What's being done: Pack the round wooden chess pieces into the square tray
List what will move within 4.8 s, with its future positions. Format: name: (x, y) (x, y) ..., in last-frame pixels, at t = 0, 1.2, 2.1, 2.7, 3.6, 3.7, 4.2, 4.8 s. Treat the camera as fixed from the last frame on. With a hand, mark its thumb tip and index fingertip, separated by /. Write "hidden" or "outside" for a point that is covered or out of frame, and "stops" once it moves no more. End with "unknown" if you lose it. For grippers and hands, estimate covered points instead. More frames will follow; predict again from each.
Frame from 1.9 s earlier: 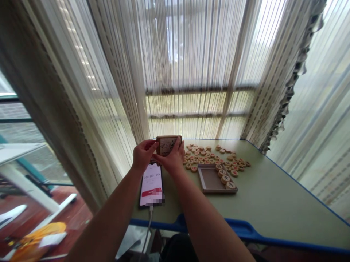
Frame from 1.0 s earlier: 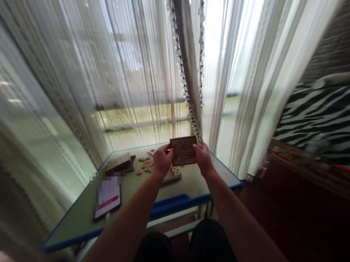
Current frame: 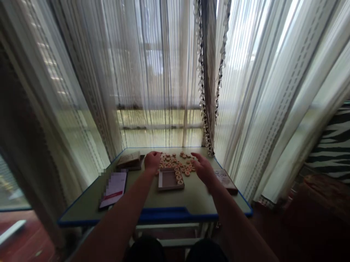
round wooden chess piece: hidden hidden hidden hidden hidden hidden (160, 155) (172, 163)
left hand: (160, 153)/(161, 155) (169, 157)/(169, 161) (165, 157)/(165, 162) (155, 151)/(159, 157) (160, 162)/(163, 162) (162, 161)/(162, 161) (161, 155)/(162, 152) (173, 165)/(175, 162)
right hand: (193, 159)/(191, 152) (192, 156)/(188, 152) (186, 165)/(184, 164) (183, 165)/(178, 163) (184, 159)/(182, 158) (183, 159)/(181, 159) (183, 160)/(182, 155) (183, 161)/(179, 161)

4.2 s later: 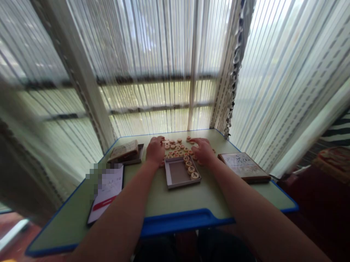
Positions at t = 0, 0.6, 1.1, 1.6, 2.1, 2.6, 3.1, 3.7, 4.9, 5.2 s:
round wooden chess piece: (162, 143) (179, 151) (180, 164) (181, 161) stops
left hand: (165, 143)/(165, 139) (181, 154)/(184, 151) (179, 162)/(180, 161) (181, 163)/(180, 164) (183, 163)/(182, 163) (183, 165)/(179, 166) (187, 165)/(181, 166) (175, 146)/(171, 152) (178, 149)/(174, 156) (179, 150)/(174, 156)
right hand: (193, 146)/(190, 141) (193, 148)/(187, 148) (193, 148)/(188, 146) (193, 148)/(188, 148) (192, 149)/(188, 148) (192, 149)/(188, 148) (192, 149)/(188, 148) (193, 148)/(188, 145) (200, 147)/(199, 146) (197, 149)/(196, 149)

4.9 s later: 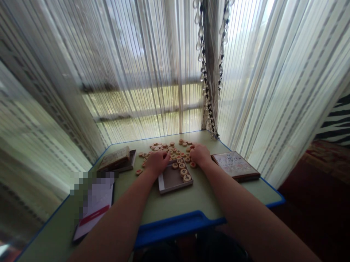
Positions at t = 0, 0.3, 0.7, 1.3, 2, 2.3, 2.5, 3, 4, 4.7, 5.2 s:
left hand: (171, 153)/(167, 160) (171, 154)/(167, 160) (169, 152)/(167, 159) (141, 142)/(156, 147) (140, 136)/(147, 144) (155, 156)/(153, 159) (152, 158)/(152, 158) (157, 154)/(159, 152) (167, 153)/(168, 151) stops
right hand: (193, 149)/(191, 148) (190, 151)/(188, 151) (186, 154)/(186, 153) (189, 152)/(186, 150) (191, 149)/(191, 148) (190, 150)/(188, 149) (195, 150)/(192, 142) (187, 151)/(185, 147) (186, 152)/(186, 152) (198, 141)/(195, 138) (186, 150)/(187, 150)

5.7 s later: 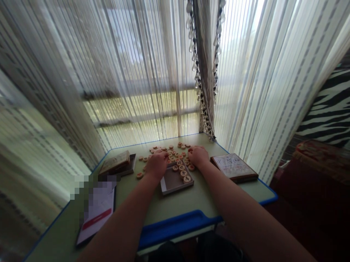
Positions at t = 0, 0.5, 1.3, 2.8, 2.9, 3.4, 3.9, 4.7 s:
round wooden chess piece: (190, 151) (189, 146) (185, 148) (176, 152) (175, 153) (174, 157) (174, 163) (175, 164)
left hand: (168, 156)/(169, 156) (168, 156)/(170, 157) (173, 157)/(174, 154) (176, 155)/(174, 149) (176, 156)/(175, 150) (177, 160)/(174, 157) (175, 165)/(173, 162) (176, 168)/(174, 164)
right hand: (191, 152)/(189, 151) (190, 151)/(188, 148) (187, 150)/(183, 149) (179, 151)/(178, 156) (180, 151)/(179, 157) (180, 149)/(180, 157) (181, 147)/(182, 156) (181, 148)/(182, 156)

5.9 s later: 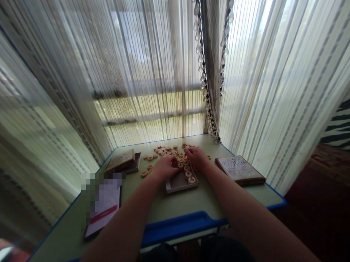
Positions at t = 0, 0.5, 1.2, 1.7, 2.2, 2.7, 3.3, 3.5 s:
left hand: (180, 168)/(177, 164) (178, 168)/(177, 164) (181, 166)/(178, 164) (181, 166)/(178, 164) (181, 166)/(178, 164) (181, 166)/(178, 164) (180, 167)/(179, 164) (171, 156)/(171, 153)
right hand: (185, 149)/(186, 156) (186, 148)/(186, 156) (187, 155)/(184, 156) (187, 160)/(184, 161) (188, 160)/(183, 161) (188, 157)/(184, 159) (190, 153)/(186, 153) (192, 150)/(188, 151)

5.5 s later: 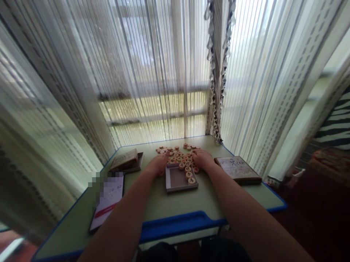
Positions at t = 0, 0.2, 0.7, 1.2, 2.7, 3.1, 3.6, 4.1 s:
left hand: (169, 153)/(170, 156) (169, 155)/(168, 158) (165, 159)/(166, 157) (165, 160)/(166, 158) (161, 157)/(162, 156) (160, 161)/(161, 157) (166, 159)/(163, 161) (163, 160)/(166, 159)
right hand: (192, 153)/(192, 153) (193, 153)/(193, 150) (190, 153)/(193, 148) (198, 154)/(196, 152) (203, 150)/(198, 146) (200, 154)/(198, 151) stops

